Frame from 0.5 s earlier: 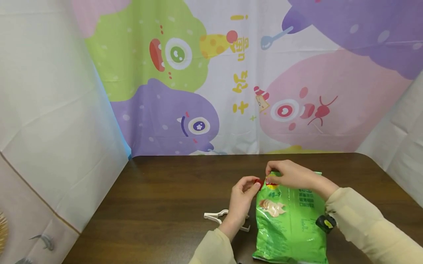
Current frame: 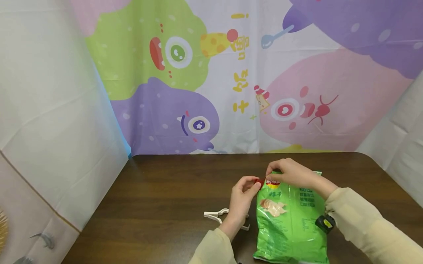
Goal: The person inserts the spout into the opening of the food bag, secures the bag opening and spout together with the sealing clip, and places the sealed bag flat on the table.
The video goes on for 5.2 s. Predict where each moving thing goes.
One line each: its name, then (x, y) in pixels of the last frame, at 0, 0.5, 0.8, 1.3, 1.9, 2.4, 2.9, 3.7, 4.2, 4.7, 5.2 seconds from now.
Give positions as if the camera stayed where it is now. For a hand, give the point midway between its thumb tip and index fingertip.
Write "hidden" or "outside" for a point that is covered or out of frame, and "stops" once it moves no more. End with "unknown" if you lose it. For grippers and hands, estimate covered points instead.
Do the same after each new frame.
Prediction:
white sealing clip: (221, 216) (221, 216) (221, 216) (221, 216) (221, 216) (221, 216) (232, 216) (228, 203) (226, 203) (233, 198) (239, 193)
left hand: (255, 178) (255, 178) (249, 177) (240, 181) (234, 190) (229, 202) (224, 207) (219, 203) (215, 203) (219, 198) (228, 198)

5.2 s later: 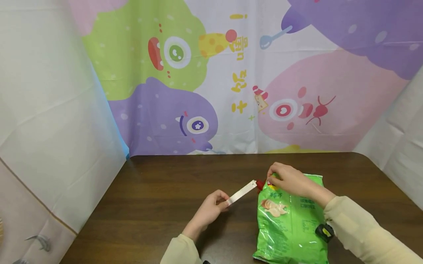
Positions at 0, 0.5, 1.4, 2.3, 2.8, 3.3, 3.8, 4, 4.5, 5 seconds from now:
white sealing clip: (239, 194) (247, 192) (260, 184) stops
left hand: (227, 198) (235, 197) (247, 192) (247, 191) stops
right hand: (263, 178) (262, 177) (259, 176) (259, 177) (259, 176) (259, 174) (262, 170) (262, 171) (262, 170) (265, 167)

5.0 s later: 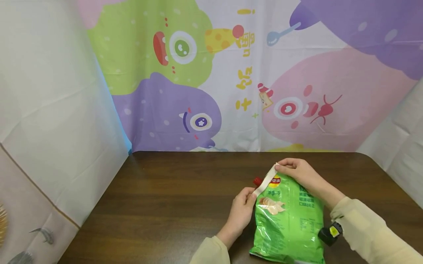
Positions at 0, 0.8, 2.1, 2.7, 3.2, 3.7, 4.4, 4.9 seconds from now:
green chip bag: (288, 218) (287, 217) (284, 214) (277, 213) (274, 211) (271, 208) (260, 200) (262, 202)
red plastic spout: (258, 182) (258, 182) (254, 180) (248, 177) (245, 176) (242, 175) (230, 170) (231, 171)
white sealing clip: (266, 181) (266, 183) (261, 180) (256, 176) (252, 175) (250, 174) (237, 169) (238, 170)
left hand: (253, 190) (254, 191) (249, 188) (243, 184) (240, 182) (238, 181) (227, 176) (228, 178)
right hand: (269, 165) (268, 166) (275, 167) (291, 167) (291, 177) (287, 178) (275, 188) (274, 191)

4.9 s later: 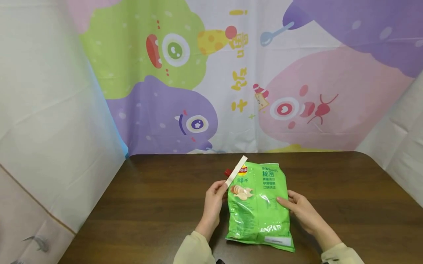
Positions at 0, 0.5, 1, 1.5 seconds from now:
left hand: (225, 180) (237, 195) (236, 197) (234, 200)

